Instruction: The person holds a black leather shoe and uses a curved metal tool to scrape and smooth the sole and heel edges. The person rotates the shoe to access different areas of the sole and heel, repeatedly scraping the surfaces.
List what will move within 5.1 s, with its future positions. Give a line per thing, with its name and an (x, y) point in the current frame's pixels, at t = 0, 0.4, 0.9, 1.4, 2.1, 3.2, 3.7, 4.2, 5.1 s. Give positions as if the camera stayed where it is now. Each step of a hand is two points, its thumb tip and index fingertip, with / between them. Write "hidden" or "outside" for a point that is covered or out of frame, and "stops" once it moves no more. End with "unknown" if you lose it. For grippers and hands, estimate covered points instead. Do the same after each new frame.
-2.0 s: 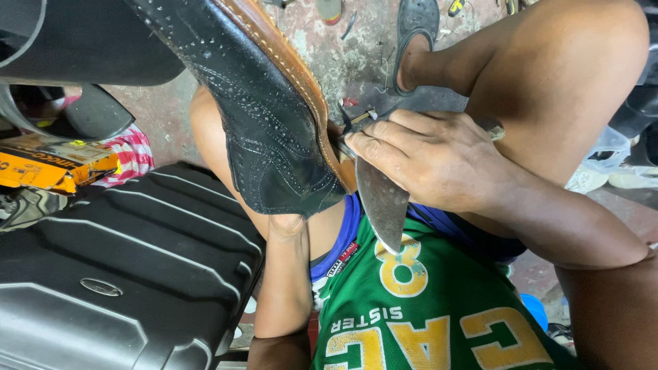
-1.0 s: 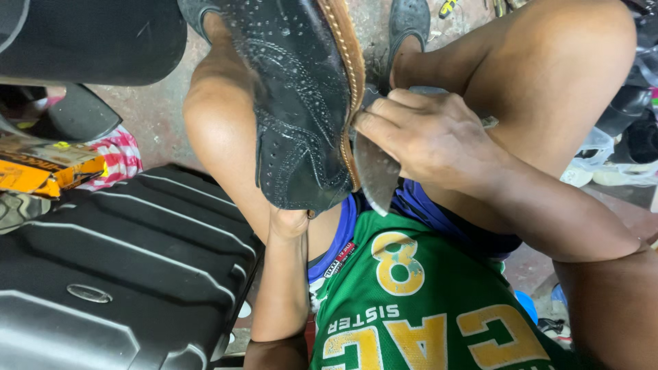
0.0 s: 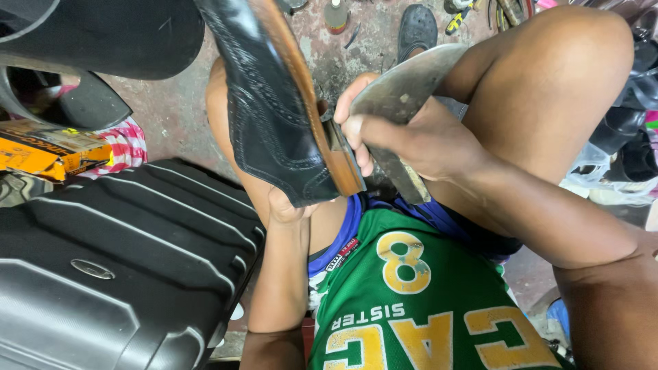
black leather brogue shoe: (276, 92) (253, 98) (247, 108) (245, 109) (291, 137) (365, 250) (379, 223) (366, 201) (338, 186)
curved metal knife: (396, 108) (418, 112) (436, 118) (448, 125) (432, 159) (415, 151) (432, 129) (443, 117) (387, 93)
left hand: (299, 183)/(324, 122) (234, 144)/(304, 121) (258, 141)/(309, 130) (263, 154)/(320, 145) (279, 142)/(312, 105) (357, 185)/(368, 162) (332, 155)/(318, 90) (329, 141)/(362, 102) (298, 133)/(340, 85)
right hand: (353, 131)/(345, 122) (360, 147)/(355, 127) (389, 141)/(383, 119) (385, 160)/(381, 130) (373, 186)/(377, 156) (394, 142)/(375, 138) (400, 138)/(388, 115) (433, 102)/(413, 95) (374, 74)/(388, 89)

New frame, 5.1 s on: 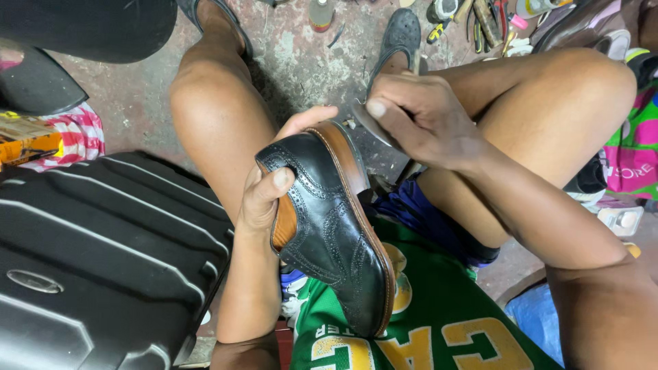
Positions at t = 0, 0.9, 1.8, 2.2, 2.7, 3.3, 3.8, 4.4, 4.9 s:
black leather brogue shoe: (329, 226) (323, 216) (328, 216) stops
curved metal knife: (382, 123) (389, 123) (403, 129) (406, 130) (409, 132) (409, 135) (411, 138) stops
left hand: (287, 176)/(330, 109) (274, 171)/(325, 110) (285, 174)/(334, 117) (287, 174)/(336, 121) stops
right hand: (369, 105)/(382, 117) (338, 133)/(369, 116) (340, 143)/(378, 128) (347, 146)/(384, 131) (348, 149)/(381, 135) (353, 154)/(383, 139) (357, 159)/(385, 141) (370, 160)/(399, 148) (370, 164)/(394, 148)

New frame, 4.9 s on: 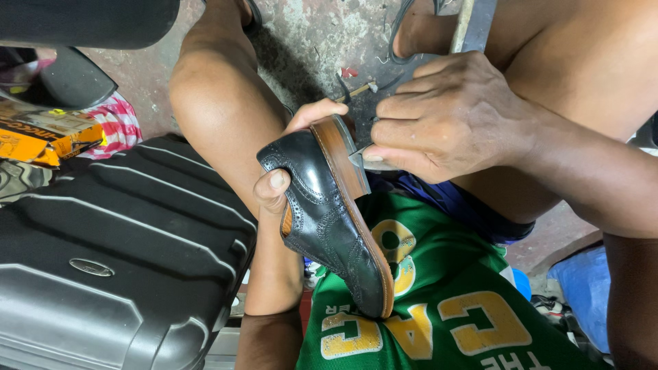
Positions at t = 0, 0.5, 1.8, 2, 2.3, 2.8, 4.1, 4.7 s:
black leather brogue shoe: (329, 212) (329, 211) (325, 209) (326, 205) (329, 208) (343, 204) (345, 196) (344, 199)
curved metal knife: (413, 128) (415, 129) (401, 134) (409, 139) (441, 109) (412, 141) (363, 91) (365, 100)
left hand: (280, 175)/(338, 107) (279, 170)/(337, 106) (275, 166)/(329, 97) (274, 163)/(329, 105) (277, 159)/(326, 95) (311, 153)/(323, 87) (277, 118)/(337, 91) (282, 120)/(341, 93)
right hand: (370, 156)/(396, 136) (372, 155)/(398, 136) (351, 148)/(387, 136) (357, 158)/(395, 145) (421, 73)/(417, 96) (413, 153)/(401, 172) (355, 73)/(376, 84) (356, 87)/(376, 90)

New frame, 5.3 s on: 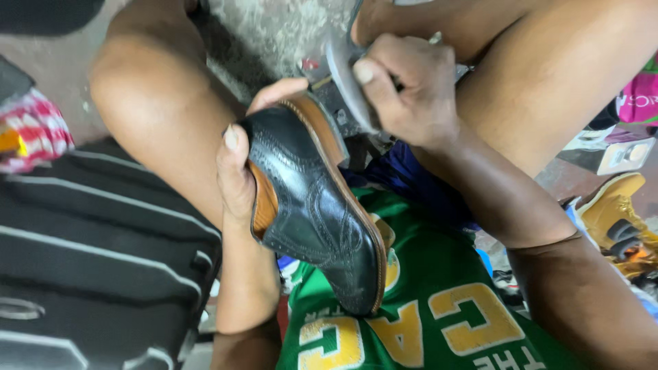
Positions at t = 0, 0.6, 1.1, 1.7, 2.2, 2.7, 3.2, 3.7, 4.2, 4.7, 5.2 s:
black leather brogue shoe: (317, 203) (316, 207) (318, 207) (318, 210) (320, 210) (322, 209) (318, 208) (333, 204) (324, 205) (320, 203) (305, 201)
curved metal knife: (355, 84) (345, 106) (355, 116) (351, 112) (354, 118) (363, 129) (371, 142) (391, 105) (396, 145) (381, 86) (388, 102)
left hand: (226, 128)/(298, 93) (230, 134)/(300, 98) (232, 133)/(304, 97) (236, 133)/(307, 98) (240, 136)/(307, 100) (241, 135)/(311, 101) (234, 137)/(305, 98) (265, 147)/(305, 74) (261, 134)/(293, 74) (246, 125)/(282, 82) (195, 125)/(272, 79)
right hand: (358, 68)/(370, 81) (327, 105)/(356, 94) (338, 115)/(364, 104) (338, 105)/(366, 96) (340, 120)/(367, 106) (343, 131)/(374, 117) (359, 140)/(387, 129) (405, 68)/(372, 90) (375, 137)/(367, 124) (370, 117)/(381, 71) (372, 121)/(368, 107)

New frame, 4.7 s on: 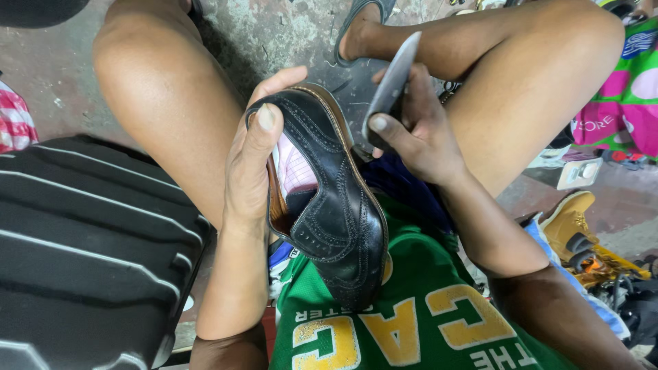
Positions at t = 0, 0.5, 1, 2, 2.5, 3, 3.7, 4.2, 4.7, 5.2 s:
black leather brogue shoe: (327, 197) (313, 194) (301, 200) (300, 196) (312, 181) (323, 189) (359, 193) (325, 175) (339, 188) (350, 191)
curved metal knife: (389, 92) (398, 106) (368, 121) (392, 150) (473, 50) (428, 106) (416, 51) (478, 89) (390, 146) (388, 142)
left hand: (267, 111)/(297, 77) (215, 106)/(289, 73) (192, 120)/(297, 84) (195, 116)/(298, 88) (206, 121)/(281, 55) (355, 224)/(291, 46) (390, 271)/(352, 106) (314, 176)/(305, 61) (287, 125)/(327, 64) (285, 113)/(331, 73)
right hand: (376, 121)/(389, 79) (380, 123)/(377, 109) (350, 115)/(363, 104) (353, 159)/(379, 140) outside/(458, 29) (413, 149)/(418, 46) (382, 116)/(405, 6) (441, 78)/(438, 68) (370, 106)/(386, 91) (359, 113)/(386, 92)

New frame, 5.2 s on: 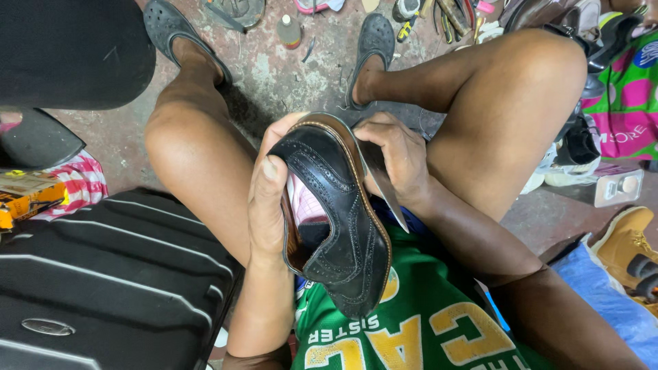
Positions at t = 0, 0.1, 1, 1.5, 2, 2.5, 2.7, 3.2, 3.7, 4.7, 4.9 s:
black leather brogue shoe: (334, 214) (336, 218) (343, 218) (343, 212) (346, 214) (347, 213) (349, 214) (351, 213) (353, 214) (356, 221) (358, 222)
curved metal knife: (374, 170) (375, 173) (379, 174) (378, 170) (372, 167) (366, 160) (366, 159) (376, 167) (370, 159) (386, 173) (386, 171)
left hand: (270, 161)/(313, 123) (274, 165)/(313, 126) (286, 168)/(319, 129) (280, 169)/(322, 133) (284, 168)/(323, 135) (285, 168)/(321, 137) (289, 169)/(325, 137) (294, 167)/(328, 137) (297, 167)/(328, 134) (306, 177)/(338, 137) (310, 179)/(340, 140)
right hand: (348, 149)/(363, 130) (348, 153)/(363, 133) (361, 146)/(368, 136) (364, 149)/(368, 136) (353, 157)/(364, 132) (350, 152)/(360, 128) (351, 152)/(360, 128) (355, 159)/(366, 129) (351, 151)/(363, 127) (360, 159)/(369, 131) (360, 157)/(370, 129)

